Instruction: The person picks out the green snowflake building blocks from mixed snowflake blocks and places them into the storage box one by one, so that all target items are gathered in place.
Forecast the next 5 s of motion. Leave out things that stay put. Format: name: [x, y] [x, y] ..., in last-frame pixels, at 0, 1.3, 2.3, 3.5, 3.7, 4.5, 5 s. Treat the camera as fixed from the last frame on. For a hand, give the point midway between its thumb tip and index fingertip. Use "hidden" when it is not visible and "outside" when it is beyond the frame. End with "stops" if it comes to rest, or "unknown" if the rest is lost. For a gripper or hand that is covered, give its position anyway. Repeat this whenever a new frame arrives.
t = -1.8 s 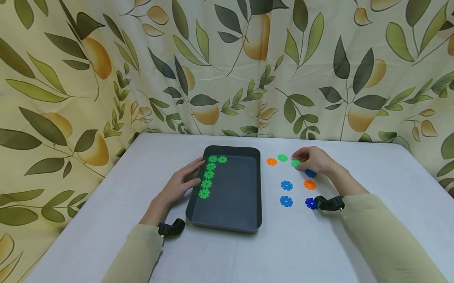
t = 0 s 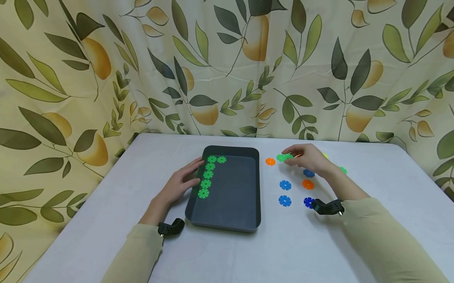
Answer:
green snowflake block: [287, 158] [240, 158] [222, 162] [220, 167] stops
right hand: [291, 158] [247, 158] [230, 161] [233, 161] [234, 161] [245, 151] [266, 151]

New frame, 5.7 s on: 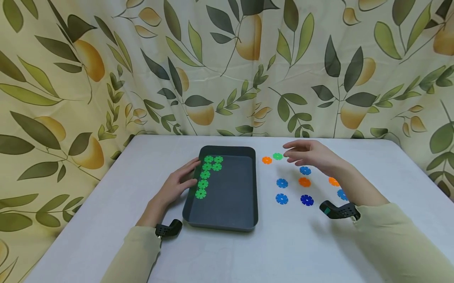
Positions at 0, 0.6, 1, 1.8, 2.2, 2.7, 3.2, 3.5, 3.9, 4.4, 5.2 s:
green snowflake block: [337, 167] [337, 167] [337, 167] [337, 167] [337, 167] [336, 166] [336, 166] [336, 165] [335, 166] [326, 158] [292, 153]
right hand: [292, 151] [317, 150] [328, 151] [342, 156] [344, 160] [344, 163] [343, 166] [342, 166] [341, 165] [330, 157] [297, 151]

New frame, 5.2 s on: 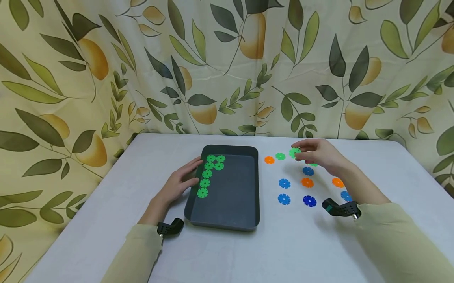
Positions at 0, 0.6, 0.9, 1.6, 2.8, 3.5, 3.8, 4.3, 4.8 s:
green snowflake block: [295, 153] [261, 152] [246, 155] [221, 163] [216, 174] stops
right hand: [300, 151] [268, 150] [253, 154] [231, 163] [227, 170] [233, 162] [237, 156] [259, 146] [282, 142]

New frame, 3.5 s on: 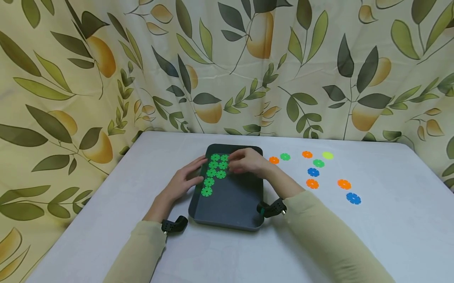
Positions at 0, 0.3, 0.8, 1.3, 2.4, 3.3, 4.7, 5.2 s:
right hand: [237, 162] [242, 155] [264, 146] [288, 142] [324, 152] [326, 158] [324, 163] [321, 158]

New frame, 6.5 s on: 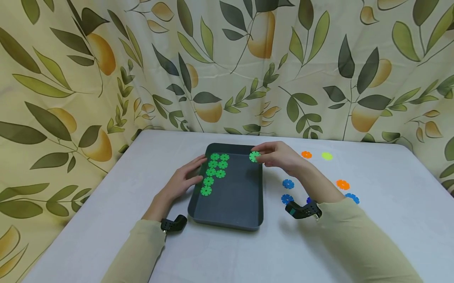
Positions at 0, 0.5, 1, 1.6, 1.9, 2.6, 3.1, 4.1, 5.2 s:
green snowflake block: [255, 156] [232, 164] [221, 174] [221, 180] [221, 180] [219, 181] stops
right hand: [262, 155] [239, 162] [230, 173] [227, 180] [228, 178] [230, 176] [234, 172] [239, 168] [289, 145]

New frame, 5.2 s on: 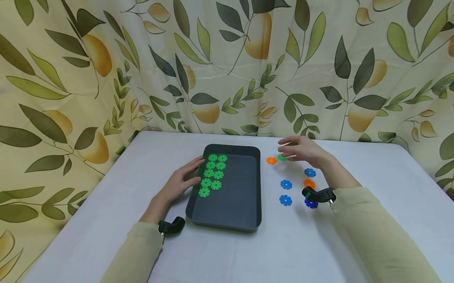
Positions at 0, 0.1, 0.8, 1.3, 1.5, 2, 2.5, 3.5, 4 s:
green snowflake block: [282, 157] [282, 157] [282, 157] [282, 157] [282, 157] [282, 157] [283, 157] [268, 157] [235, 169]
right hand: [286, 146] [287, 146] [291, 150] [289, 154] [289, 155] [288, 155] [288, 157] [272, 155] [241, 167]

